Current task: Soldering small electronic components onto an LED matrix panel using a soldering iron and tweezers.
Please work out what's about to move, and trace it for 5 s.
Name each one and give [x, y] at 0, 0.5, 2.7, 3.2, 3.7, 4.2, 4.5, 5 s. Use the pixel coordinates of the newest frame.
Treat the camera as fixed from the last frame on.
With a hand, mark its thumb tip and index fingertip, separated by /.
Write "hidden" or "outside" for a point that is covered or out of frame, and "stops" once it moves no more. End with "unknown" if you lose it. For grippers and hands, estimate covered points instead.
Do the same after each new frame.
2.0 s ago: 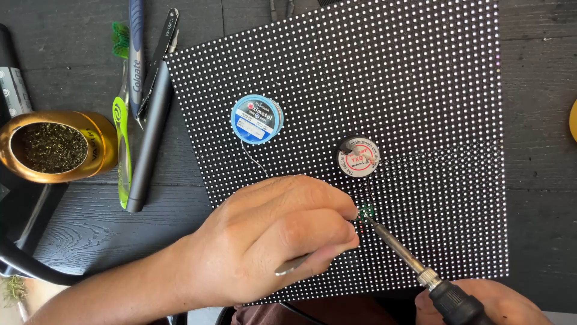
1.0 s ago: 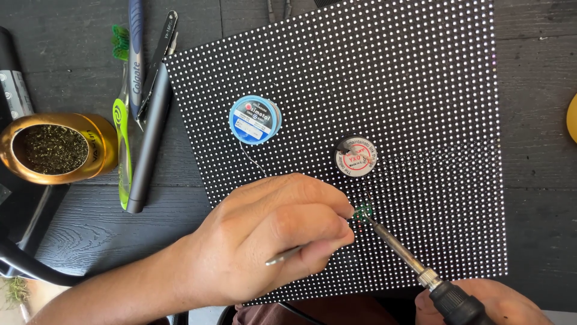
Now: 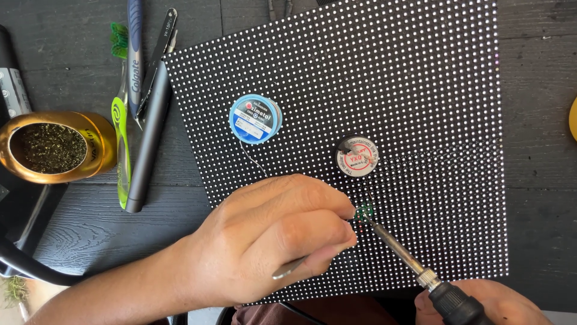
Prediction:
silver curved tweezers: [296, 265] [295, 267] [299, 280] [297, 279] stops
left hand: [346, 243]/[340, 228] [352, 248]/[341, 232] [349, 252]/[340, 236] [346, 254]/[341, 240] [348, 252]/[343, 238] stops
right hand: [428, 290]/[441, 288] [428, 294]/[437, 286] [450, 312]/[425, 299] [436, 303]/[418, 309] [431, 304]/[424, 317] [426, 295]/[445, 289] stops

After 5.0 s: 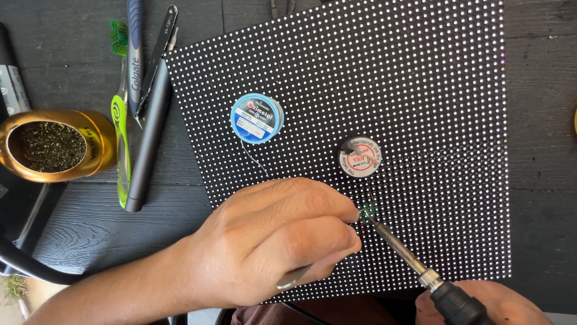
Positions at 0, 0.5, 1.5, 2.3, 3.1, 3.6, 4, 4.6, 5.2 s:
soldering iron: [432, 282] [430, 281] [427, 278] [427, 279] [436, 284] [427, 280] [426, 279] [439, 284] [449, 289]
silver curved tweezers: [299, 273] [299, 273] [301, 274] [302, 274] [300, 275] [300, 276] [301, 277] [295, 279] [285, 247]
left hand: [349, 246]/[344, 232] [349, 247]/[344, 233] [352, 248]/[346, 231] [352, 249]/[347, 233] [351, 247]/[347, 234] [350, 251]/[345, 235] [351, 251]/[346, 237] [344, 253]/[339, 238] [336, 250]/[330, 240]
right hand: [427, 294]/[443, 289] [425, 297]/[442, 283] [429, 294]/[443, 299] [431, 291]/[442, 295] [428, 299]/[447, 294] [429, 294]/[449, 297] [430, 301]/[441, 311] [429, 306]/[446, 299] [443, 304]/[464, 290]

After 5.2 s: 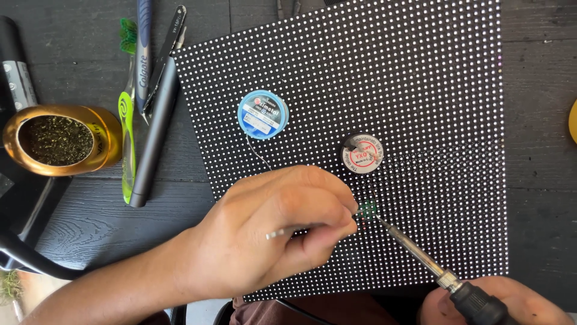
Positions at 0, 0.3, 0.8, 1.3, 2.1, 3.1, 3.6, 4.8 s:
soldering iron: [450, 283] [442, 280] [449, 278] outside outside outside outside outside
silver curved tweezers: [298, 228] [305, 210] [312, 212] [312, 158] [336, 300] [207, 154] [218, 193] [218, 193]
blue solder spool: [263, 115] [263, 115] [263, 115] [263, 115] [263, 115] [263, 115] [265, 166] outside
small wire spool with white and red label: [362, 153] [362, 153] [362, 153] [362, 153] [325, 303] [322, 275] stops
left hand: [348, 229]/[343, 219] [341, 223]/[336, 211] [347, 233]/[334, 220] [287, 293]/[316, 258] outside [227, 280]/[210, 267] [284, 254]/[299, 235] outside
right hand: [444, 298]/[464, 284] [462, 316]/[443, 318] [464, 323]/[453, 304] outside outside unknown

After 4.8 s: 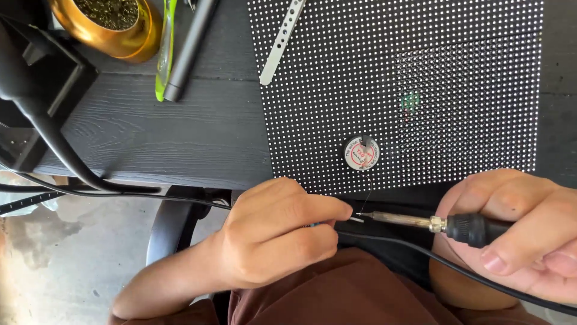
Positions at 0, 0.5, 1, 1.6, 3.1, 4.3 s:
right hand: [503, 241]/[510, 268] [501, 239]/[505, 258] [528, 242]/[511, 249] [528, 244]/[511, 250] [539, 242]/[511, 250] [536, 239]/[511, 251]

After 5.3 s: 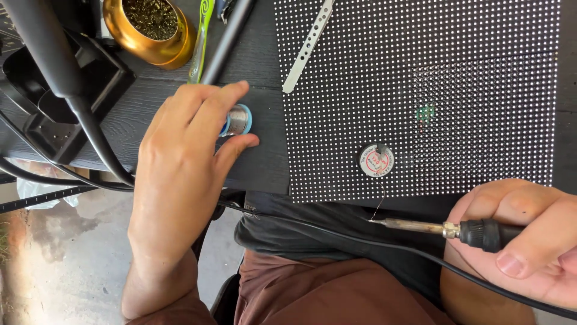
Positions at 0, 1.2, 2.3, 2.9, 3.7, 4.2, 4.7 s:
silver curved tweezers: [311, 42] [366, 70] [322, 162] [322, 162] [318, 163] stops
blue solder spool: [235, 120] hidden [238, 96] stops
left hand: [256, 136]/[240, 89] [362, 76]/[359, 75] [340, 174]/[332, 156] [343, 175]/[330, 157] [340, 177]/[326, 156] stops
right hand: [514, 240]/[526, 262] outside/[571, 269] [545, 245]/[526, 246] [537, 242]/[527, 247] [516, 241]/[532, 237] [504, 235]/[533, 236] [501, 232]/[537, 235]

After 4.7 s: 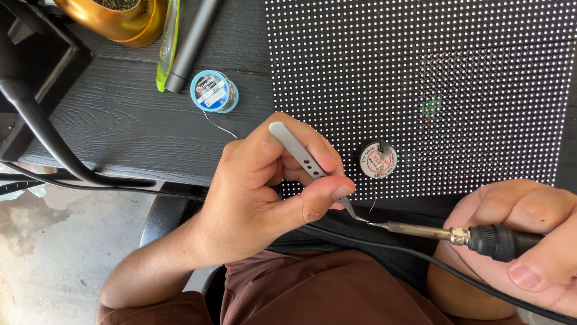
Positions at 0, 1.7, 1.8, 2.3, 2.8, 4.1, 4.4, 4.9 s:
right hand: [516, 245]/[543, 241] [500, 243]/[541, 243] [507, 245]/[543, 242] [513, 245]/[545, 242] [503, 247]/[543, 239] [507, 247]/[540, 239] [494, 244]/[540, 241] [495, 245]/[540, 240]

